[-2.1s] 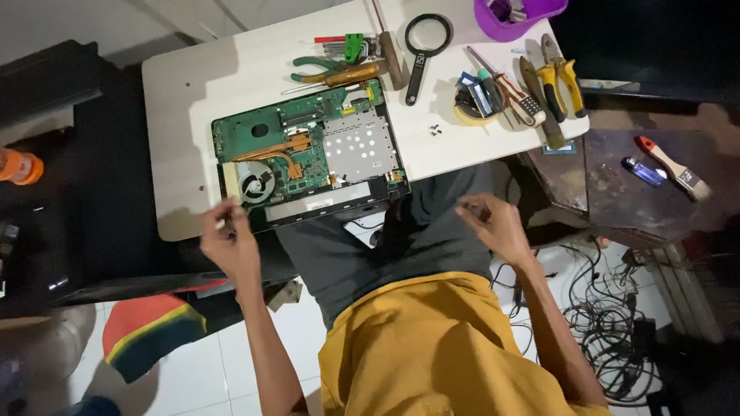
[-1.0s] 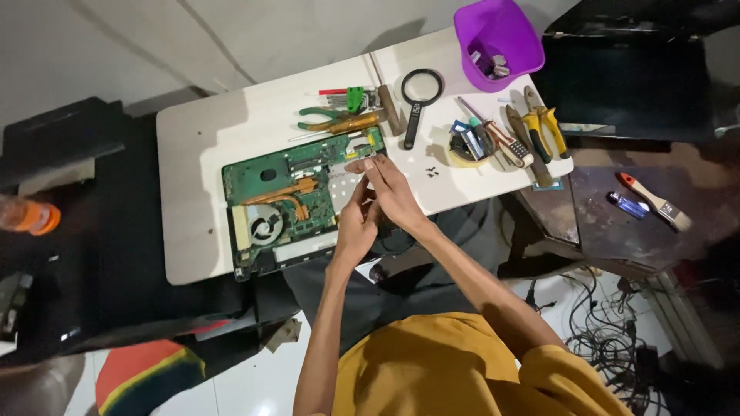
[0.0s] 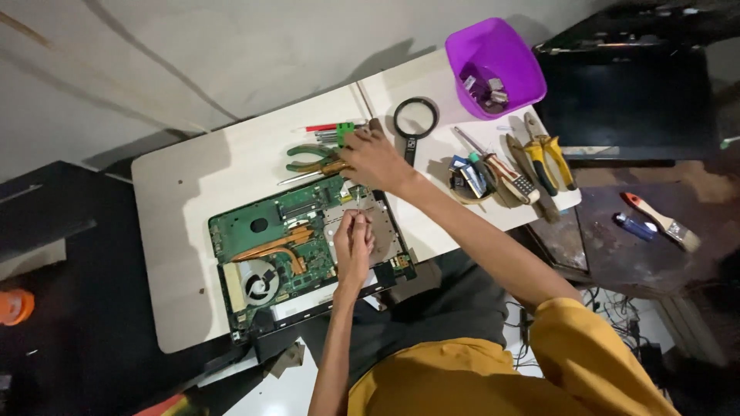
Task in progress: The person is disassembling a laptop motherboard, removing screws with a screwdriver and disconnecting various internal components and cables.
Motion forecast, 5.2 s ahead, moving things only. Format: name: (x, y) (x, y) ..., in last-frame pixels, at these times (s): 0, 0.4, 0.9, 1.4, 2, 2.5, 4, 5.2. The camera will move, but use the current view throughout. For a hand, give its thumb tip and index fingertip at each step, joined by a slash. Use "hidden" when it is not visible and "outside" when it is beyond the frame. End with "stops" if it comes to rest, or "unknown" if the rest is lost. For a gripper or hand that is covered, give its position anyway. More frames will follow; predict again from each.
hex key set in green holder: (341, 134) (344, 136) (343, 137) (338, 138) (359, 105) (485, 67) (482, 70) (489, 82)
right hand: (340, 169)/(346, 157) (360, 133)/(358, 126) (362, 130)/(359, 120) (346, 149)/(340, 127) (349, 118)/(343, 92) (481, 73)/(494, 75) (475, 76)/(495, 79) (492, 148)/(491, 144)

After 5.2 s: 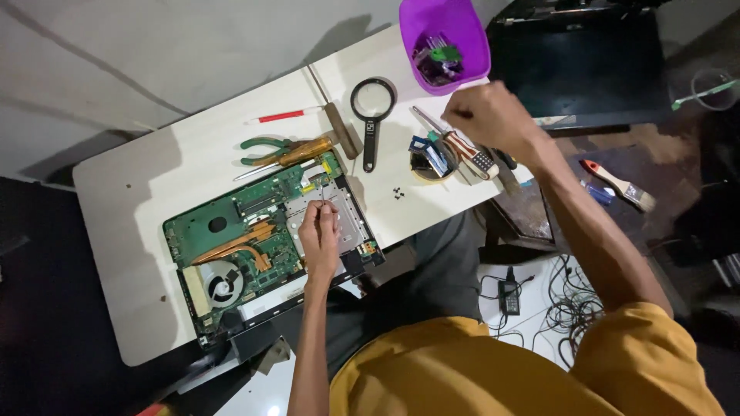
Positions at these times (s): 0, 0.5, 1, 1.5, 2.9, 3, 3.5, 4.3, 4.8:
blue and white flat parts: (430, 155) (430, 155) (434, 150) (439, 84) hidden hidden (437, 64) (437, 64) hidden
small black plastic part: (419, 162) (419, 162) (419, 162) (419, 162) (419, 162) (419, 162) (412, 158) (432, 45) (430, 62)
right hand: (450, 121)/(449, 116) (438, 159)/(410, 135) (434, 154)/(424, 138) (449, 83)/(444, 74) (422, 53)/(428, 52) (424, 51)/(420, 37) (413, 163)/(411, 155) (444, 37)/(451, 36) (441, 57)/(437, 48)

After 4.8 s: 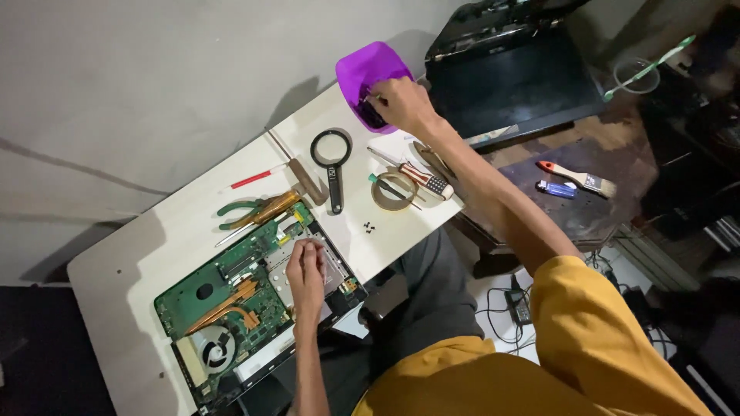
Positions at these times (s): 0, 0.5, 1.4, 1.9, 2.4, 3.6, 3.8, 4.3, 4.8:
small orange-handled screwdriver: (310, 246) (330, 227) (332, 233) stops
thin black tool with teal cap: (388, 188) (388, 188) (372, 178) (364, 173) hidden hidden hidden hidden hidden
long wooden-handled tool: (303, 177) (303, 177) (303, 177) (303, 177) (303, 177) (333, 98) (365, 66) (362, 94) (359, 96)
left hand: (311, 245)/(325, 246) (340, 229)/(346, 232) (336, 231)/(351, 238) (334, 232)/(347, 238) (335, 233)/(345, 238) (340, 233)/(351, 238) (340, 234)/(348, 239) (337, 233)/(347, 236) (340, 232)/(353, 239)
right hand: (378, 100)/(373, 95) (434, 153)/(428, 148) (337, 178)/(343, 173) (377, 186)/(385, 184) (401, 92)/(400, 81) (334, 100)/(336, 90) (362, 61)/(375, 63) (362, 100)/(377, 90) (271, 215)/(263, 196)

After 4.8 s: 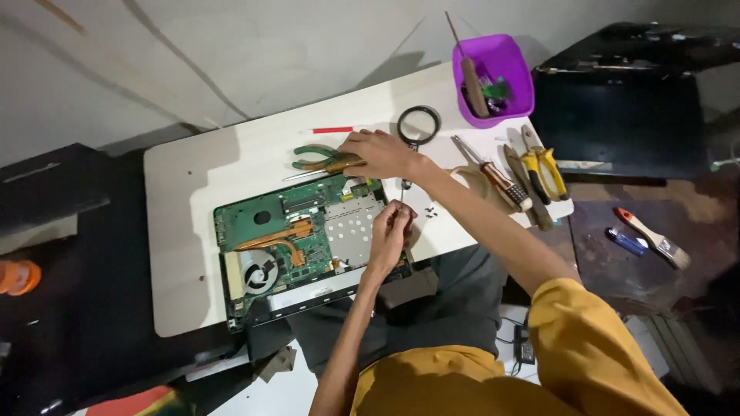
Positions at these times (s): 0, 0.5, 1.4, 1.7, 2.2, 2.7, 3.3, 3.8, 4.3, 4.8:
amber-handled screwdriver: (340, 166) (339, 158) (479, 46) (486, 82) (476, 80) (490, 73) (480, 71) (477, 75) (480, 86) (480, 86)
green-handled pliers: (318, 157) (323, 151) (487, 52) hidden hidden hidden hidden hidden hidden hidden
thin red pry tool: (332, 129) (332, 129) (332, 129) (332, 129) (332, 129) (332, 129) (332, 129) (332, 129) (332, 129) (377, 89)
right hand: (345, 171)/(341, 151) (356, 160)/(343, 137) (496, 76)/(499, 73) (490, 103)/(492, 98) (478, 79)/(493, 89) (484, 89)/(498, 93) (480, 81)/(488, 80) (471, 72)/(482, 68) (372, 136)/(370, 119) (403, 114)/(401, 110)

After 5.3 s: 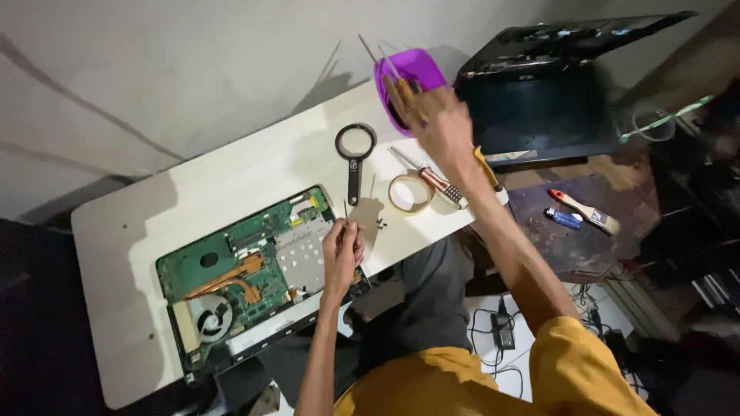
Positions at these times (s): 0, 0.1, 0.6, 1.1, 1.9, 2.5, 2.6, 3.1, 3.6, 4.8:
open laptop chassis with green motherboard: (261, 283) (261, 283) (261, 283) (261, 283) (270, 276) (266, 271) (267, 270) (265, 270) (278, 274) (268, 284)
small orange-handled screwdriver: (347, 221) (344, 221) (336, 252) (348, 266) (373, 268) (375, 274) (376, 274) (372, 267) (380, 267) (383, 274)
thin red pry tool: (402, 102) (422, 100) (422, 100) (422, 100) (422, 100) hidden hidden hidden hidden hidden
left hand: (352, 222)/(365, 231) (348, 222)/(361, 231) (324, 244)/(337, 239) (322, 259)/(334, 252) (243, 310)/(249, 313) (193, 326)/(164, 327) (192, 321)/(166, 324) (171, 305)/(169, 306) (182, 312)/(183, 308) (163, 318)/(161, 312)
right hand: (405, 116)/(412, 104) (378, 151)/(378, 141) (338, 264)/(337, 249) (361, 269)/(349, 264) (361, 276)/(363, 264) (372, 278)/(367, 269) (372, 277)/(367, 271) (365, 280)/(371, 274) (364, 276)/(371, 283) (369, 282)/(366, 270)

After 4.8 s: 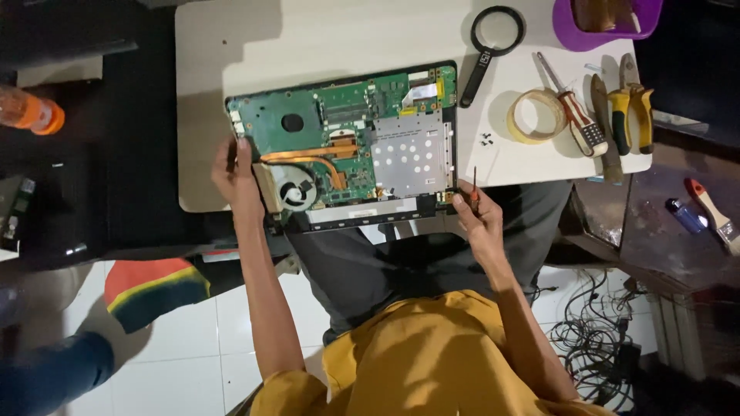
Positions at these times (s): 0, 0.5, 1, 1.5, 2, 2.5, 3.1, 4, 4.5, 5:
small orange-handled screwdriver: (474, 196) (471, 199) (469, 199) (470, 198) (466, 199) (465, 197) (465, 192) (507, 143) (520, 144) (524, 145)
left hand: (242, 139)/(239, 132) (242, 145)/(246, 143) (238, 145)/(242, 140) (239, 150)/(239, 143) (247, 149)/(243, 143) (247, 140)/(240, 137) (251, 136)/(247, 129) (463, 141)/(464, 131) (468, 137)/(469, 127) (476, 125)/(480, 125)
right hand: (457, 199)/(456, 184) (454, 195)/(459, 177) (454, 198)/(460, 178) (456, 198)/(462, 181) (453, 196)/(459, 176) (446, 185)/(451, 199) (449, 189)/(458, 200) (499, 147)/(500, 132) (507, 145)/(504, 138) (508, 146)/(507, 143)

